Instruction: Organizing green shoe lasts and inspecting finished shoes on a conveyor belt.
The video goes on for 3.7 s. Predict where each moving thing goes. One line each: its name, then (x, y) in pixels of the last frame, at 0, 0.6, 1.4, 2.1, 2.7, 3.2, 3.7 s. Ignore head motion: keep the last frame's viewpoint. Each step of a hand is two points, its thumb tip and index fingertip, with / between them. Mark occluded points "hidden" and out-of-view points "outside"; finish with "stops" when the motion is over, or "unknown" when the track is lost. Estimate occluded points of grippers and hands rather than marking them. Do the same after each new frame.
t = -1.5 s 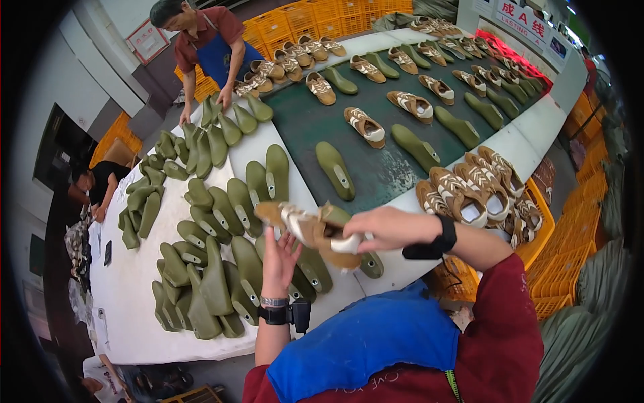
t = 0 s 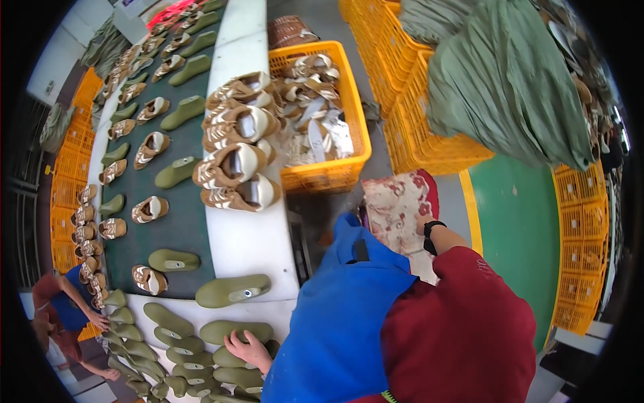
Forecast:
stool with red floral cushion: (399, 214) (406, 228) (435, 231) hidden hidden hidden hidden
left hand: (244, 334)/(233, 333) (242, 335)/(232, 333) (243, 335)/(232, 332) (310, 216)/(294, 207) (329, 148)/(312, 149) (330, 128)/(321, 137) (318, 123)/(309, 131)
right hand: (417, 230)/(415, 216) (430, 233)/(433, 235) (441, 236)/(441, 234) (343, 104)/(343, 105) (355, 1)/(358, 3) (346, 93)/(356, 91) (374, 136)/(377, 140)

